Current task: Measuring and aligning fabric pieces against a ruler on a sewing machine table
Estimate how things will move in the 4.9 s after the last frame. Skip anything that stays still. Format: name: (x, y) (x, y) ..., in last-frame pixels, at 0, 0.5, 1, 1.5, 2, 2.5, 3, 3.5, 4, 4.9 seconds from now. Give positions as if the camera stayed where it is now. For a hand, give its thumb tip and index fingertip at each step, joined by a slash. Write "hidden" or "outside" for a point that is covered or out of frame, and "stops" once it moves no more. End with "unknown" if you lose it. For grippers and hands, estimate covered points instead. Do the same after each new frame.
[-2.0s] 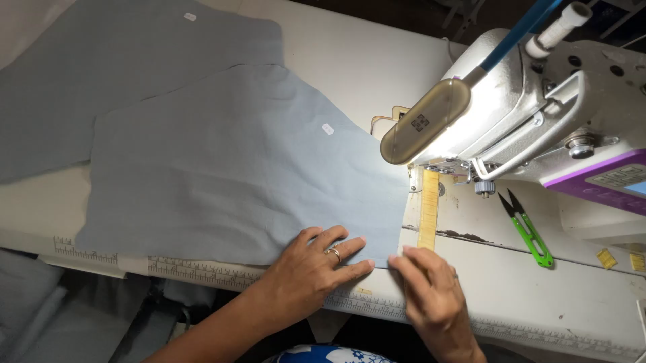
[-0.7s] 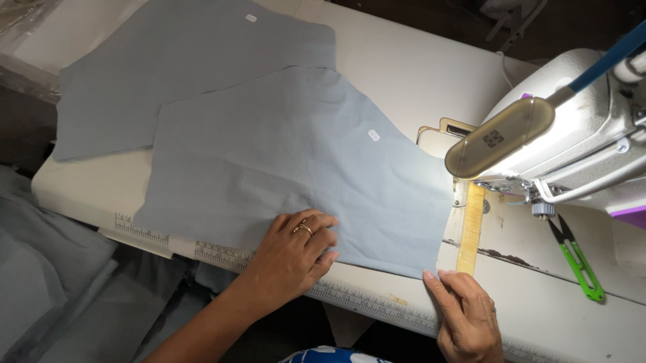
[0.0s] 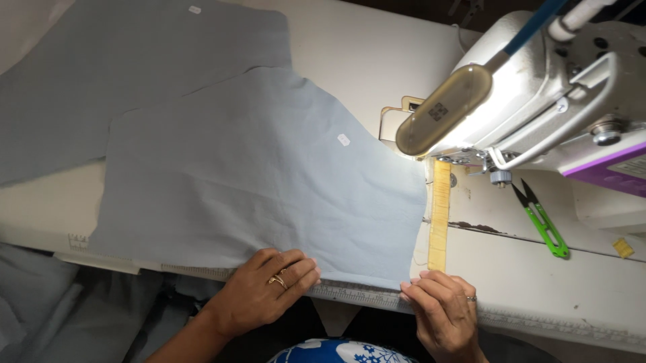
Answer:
light blue-gray fabric piece: (260, 184) (259, 175) (262, 175) (261, 180) (265, 260) (329, 271) (326, 260) (326, 259) (327, 260) (335, 236)
left hand: (310, 277)/(318, 270) (323, 240)/(314, 240) (321, 244)/(311, 237) (323, 254)/(352, 229) (359, 288)/(394, 254) (417, 304)/(423, 245) (421, 304)/(426, 247) (422, 303)/(425, 247) (422, 306)/(425, 234) (427, 267)/(432, 203)
right hand: (406, 292)/(406, 285) (411, 265)/(410, 267) (408, 260)/(414, 267) (407, 266)/(416, 263) (422, 213)/(425, 215) (422, 202)/(427, 203) (428, 205)/(427, 203) (427, 201)/(426, 200) (443, 196)/(434, 189) (436, 197)/(436, 178)

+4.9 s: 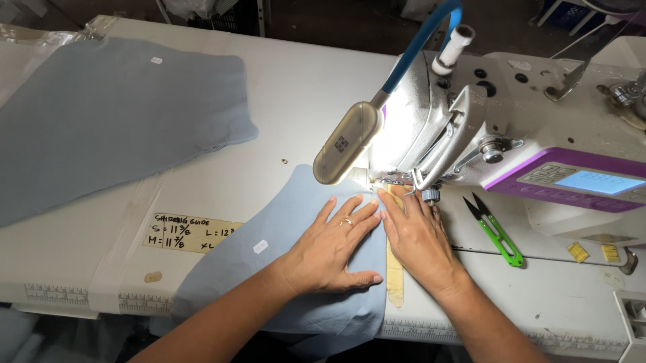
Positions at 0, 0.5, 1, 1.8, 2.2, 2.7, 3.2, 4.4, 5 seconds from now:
light blue-gray fabric piece: (288, 257) (285, 259) (285, 254) (288, 249) (279, 273) (275, 276) (277, 276) (285, 261) (296, 267)
left hand: (376, 280)/(378, 217) (380, 288)/(378, 222) (380, 278)/(379, 218) (378, 267)/(378, 207) (373, 266)/(370, 236) (364, 262)/(366, 232) (362, 267)/(366, 230) (379, 251)/(375, 218) (334, 360)/(330, 352)
right hand: (382, 212)/(381, 194) (383, 216)/(379, 200) (384, 209)/(382, 194) (387, 201)/(382, 186) (384, 241)/(381, 221) (368, 260)/(375, 253) (370, 249)/(375, 248) (398, 239)/(381, 212) (394, 356)/(390, 339)

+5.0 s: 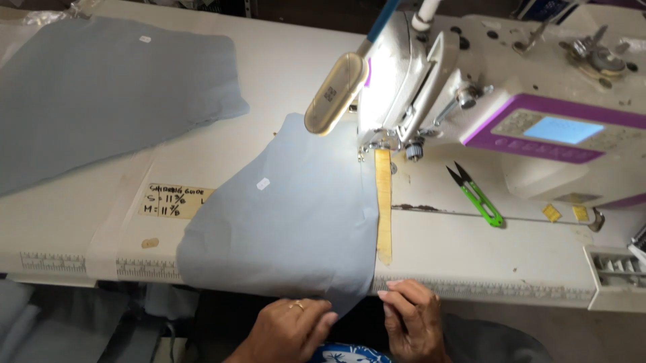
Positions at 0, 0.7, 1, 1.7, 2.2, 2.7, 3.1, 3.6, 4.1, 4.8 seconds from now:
light blue-gray fabric piece: (293, 232) (303, 256) (313, 260) (341, 286) (337, 283) (331, 274) (331, 272) (328, 271) (342, 282) (305, 322)
left hand: (332, 317)/(328, 311) (386, 340)/(389, 347) (407, 355)/(405, 362) outside outside outside outside outside outside outside
right hand: (387, 306)/(383, 292) outside outside outside outside outside outside outside outside outside

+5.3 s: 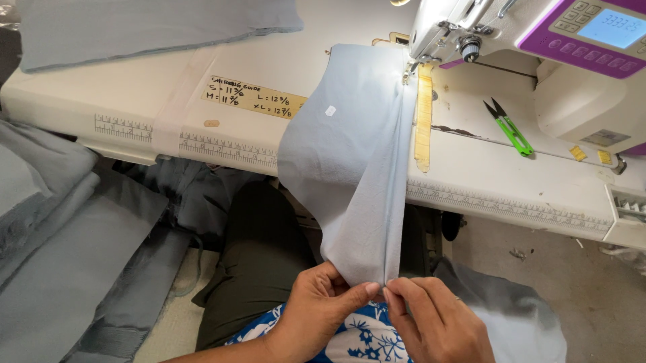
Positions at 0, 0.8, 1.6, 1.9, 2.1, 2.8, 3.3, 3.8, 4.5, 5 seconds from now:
light blue-gray fabric piece: (353, 171) (357, 166) (356, 168) (356, 169) (341, 165) (339, 156) (338, 158) (339, 154) stops
left hand: (375, 286)/(370, 281) (394, 279)/(391, 276) (389, 297)/(379, 297) (384, 295)/(379, 286) (383, 294)/(377, 280) (380, 288)/(372, 253) (382, 288)/(374, 250) (376, 283)/(356, 234) (377, 284)/(360, 236) (376, 279)/(353, 224)
right hand: (390, 291)/(394, 286) (406, 297)/(394, 291) (405, 310)/(396, 288) (389, 231)/(390, 205) (327, 195)/(344, 151) (393, 188)/(408, 180) (412, 190)/(414, 180) (406, 185)/(406, 155) (409, 173)/(415, 174) (399, 176)/(406, 148)

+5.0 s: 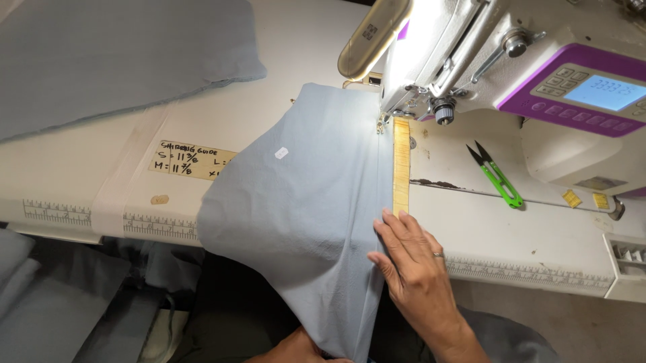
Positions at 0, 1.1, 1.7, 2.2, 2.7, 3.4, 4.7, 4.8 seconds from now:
light blue-gray fabric piece: (308, 220) (311, 229) (314, 234) (310, 219) (311, 203) (313, 187) stops
left hand: outside/(330, 289) outside/(362, 357) (386, 347)/(396, 329) (379, 279)/(389, 249) (386, 266)/(389, 235) (370, 262)/(384, 247) (375, 227)/(380, 230) (383, 243)/(387, 229)
right hand: (371, 256)/(377, 223) outside/(368, 342) outside (376, 334)/(363, 315) unknown

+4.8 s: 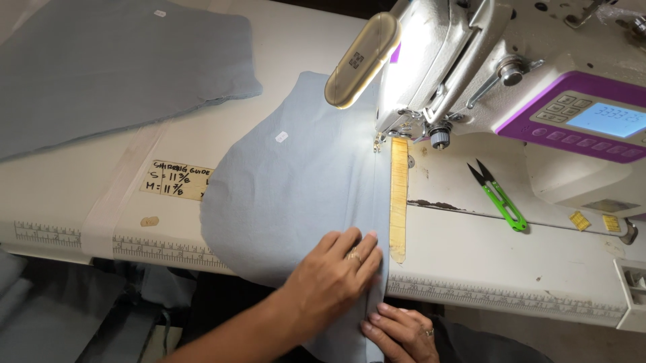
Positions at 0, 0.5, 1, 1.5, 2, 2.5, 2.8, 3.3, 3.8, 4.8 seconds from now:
light blue-gray fabric piece: (303, 207) (304, 197) (305, 167) (309, 143) (307, 142) (307, 144) (306, 142) (305, 140) (303, 137) (313, 98)
left hand: (373, 264)/(377, 250) (373, 270)/(379, 239) (378, 234)/(380, 198) (366, 222)/(374, 209) (342, 274)/(339, 233) (360, 268)/(365, 252) (358, 269)/(364, 254) (355, 268)/(364, 253) (355, 262)/(366, 248) (378, 213)/(372, 179)
right hand: (382, 339)/(361, 323) (372, 311)/(361, 309) (391, 279)/(367, 263) (376, 252)/(373, 232) (376, 262)/(374, 237) (381, 262)/(379, 244) (374, 257)/(375, 248) (372, 255)/(373, 247) (383, 261)/(380, 243) (388, 198)/(384, 176)

